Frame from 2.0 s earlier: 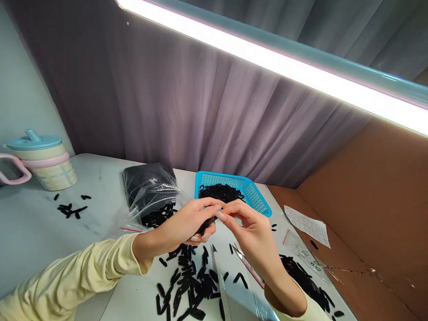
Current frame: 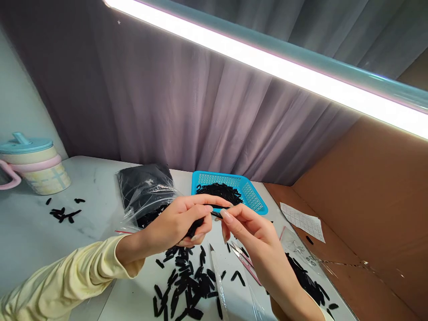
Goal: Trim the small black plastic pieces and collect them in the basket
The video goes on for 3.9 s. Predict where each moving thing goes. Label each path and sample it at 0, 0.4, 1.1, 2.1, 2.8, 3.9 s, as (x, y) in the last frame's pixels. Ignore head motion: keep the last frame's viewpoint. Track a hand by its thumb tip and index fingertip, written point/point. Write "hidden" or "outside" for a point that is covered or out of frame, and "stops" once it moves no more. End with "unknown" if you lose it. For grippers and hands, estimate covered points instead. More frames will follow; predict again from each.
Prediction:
long white-handled craft knife: (219, 284) (219, 284) (219, 284) (219, 284) (219, 284) (242, 242)
handful of black plastic pieces: (195, 228) (195, 230) (194, 231) (192, 230) (189, 229) (164, 273)
left hand: (212, 204)/(230, 206) (214, 206)/(230, 203) (217, 202)/(229, 200) (215, 206)/(227, 200) (209, 207)/(222, 203) (189, 252)/(196, 257)
right hand: (224, 210)/(226, 230) (225, 208)/(224, 230) (224, 211)/(218, 224) (219, 213)/(213, 215) (220, 223)/(216, 214) (215, 254)/(223, 271)

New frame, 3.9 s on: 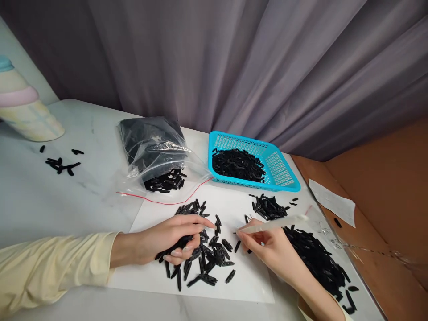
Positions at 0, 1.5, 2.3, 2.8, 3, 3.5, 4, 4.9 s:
long white-handled craft knife: (273, 224) (275, 245) (276, 248) (273, 279) (234, 287) (245, 286) (266, 263) (227, 290)
handful of black plastic pieces: (178, 245) (184, 252) (183, 252) (184, 250) (184, 249) (182, 247) (181, 249) (184, 246)
left hand: (207, 228)/(214, 231) (208, 226)/(199, 246) (206, 226)/(199, 243) (208, 225)/(198, 242) (208, 225)/(196, 242) (206, 219)/(196, 240) stops
right hand: (237, 232)/(244, 249) (215, 238)/(221, 251) (213, 237)/(221, 252) (214, 241)/(212, 253) (214, 250)/(202, 243) (213, 241)/(204, 234) (210, 235)/(215, 250) (211, 246)/(198, 235)

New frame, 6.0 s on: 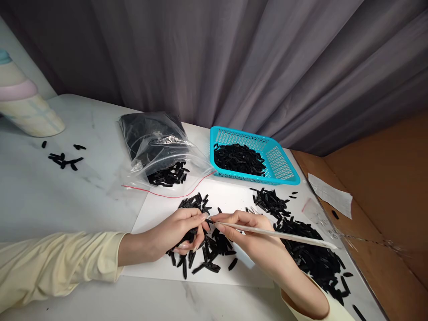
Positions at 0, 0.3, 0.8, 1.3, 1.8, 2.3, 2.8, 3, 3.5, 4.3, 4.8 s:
long white-handled craft knife: (276, 235) (275, 233) (283, 234) (286, 229) (305, 261) (309, 265) (275, 283) (234, 282) (251, 280) (282, 278) (308, 268)
handful of black plastic pieces: (187, 237) (188, 236) (184, 238) (185, 244) (185, 246) (185, 247) hidden hidden hidden (186, 235) (186, 226)
small black plastic piece: (209, 222) (209, 222) (213, 220) (209, 226) (208, 231) (208, 232) (208, 227) (204, 226) (208, 230) hidden hidden
left hand: (209, 213)/(206, 227) (209, 213)/(206, 228) (212, 219)/(214, 233) (214, 234)/(199, 249) (214, 238)/(191, 256) (213, 238)/(186, 258) (213, 232)/(187, 255) (209, 229)/(188, 254) (214, 233)/(190, 258) (213, 220)/(197, 248) (209, 201)/(208, 229)
right hand: (217, 224)/(219, 233) (217, 224)/(220, 234) (222, 221)/(225, 232) (223, 232)/(229, 242) (223, 239)/(231, 257) (226, 240)/(232, 258) (223, 239)/(217, 245) (227, 249)/(209, 242) (231, 238)/(216, 234) (223, 234)/(219, 238) (246, 221)/(237, 225)

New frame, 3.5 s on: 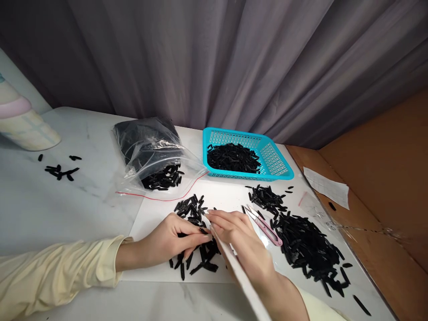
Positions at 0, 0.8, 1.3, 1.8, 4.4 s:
long white-handled craft knife: (241, 276) (270, 272) (295, 260) (353, 264) hidden
handful of black plastic pieces: hidden (180, 237) (180, 228) (177, 232) hidden
left hand: (208, 233)/(186, 259) (206, 220)/(192, 249) (201, 202)/(202, 230) (199, 201)/(209, 229) unknown
right hand: (222, 237)/(208, 234) (215, 233)/(210, 238) (237, 219)/(229, 224) (296, 225)/(288, 226) unknown

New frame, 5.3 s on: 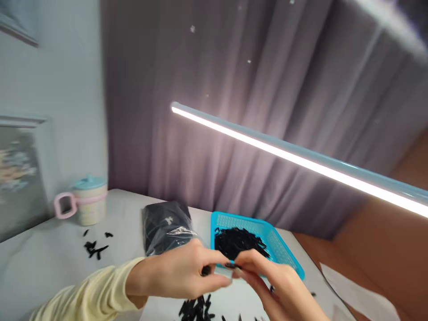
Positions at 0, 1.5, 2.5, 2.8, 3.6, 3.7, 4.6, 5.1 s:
handful of black plastic pieces: (206, 270) hidden (210, 251) (211, 266) (215, 273) (216, 277) (214, 272) (211, 281)
small black plastic piece: (231, 266) (239, 278) hidden hidden hidden hidden hidden hidden
small black plastic piece: hidden hidden hidden hidden (237, 262) (238, 263) (240, 263) (239, 252)
left hand: (227, 284)/(235, 278) (234, 280)/(246, 282) (229, 225)/(237, 243) (229, 230)/(229, 263) (236, 247)/(242, 247) (237, 250)/(244, 247) (231, 246)/(237, 239) (242, 255)/(237, 255)
right hand: (239, 272)/(234, 281) (246, 280)/(244, 285) (244, 237)/(241, 234) (224, 263)/(216, 259) (244, 263)/(241, 266) (244, 266)/(242, 265) (240, 268)/(227, 251) (243, 263)/(234, 245)

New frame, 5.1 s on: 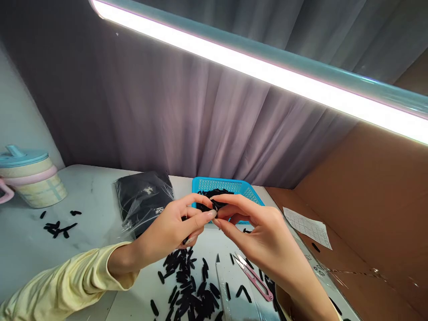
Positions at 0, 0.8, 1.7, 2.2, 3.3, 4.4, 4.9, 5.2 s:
handful of black plastic pieces: (185, 239) (181, 237) (184, 226) (185, 225) (191, 280) (190, 288) (190, 293) (189, 288)
small black plastic piece: hidden hidden hidden hidden (213, 268) (221, 260) (221, 264) (215, 263)
left hand: (217, 210)/(214, 211) (215, 213)/(211, 227) (210, 199)/(213, 222) (205, 202)/(214, 218) (213, 258)/(218, 273) (215, 265)/(222, 268) (217, 275)/(222, 272) (214, 266)/(216, 272)
right hand: (219, 218)/(210, 202) (211, 219)/(213, 216) (226, 209)/(220, 221) (221, 198)/(216, 199) (226, 276)/(217, 278) (229, 264)/(221, 258) (217, 261)/(220, 266) (220, 260)/(218, 263)

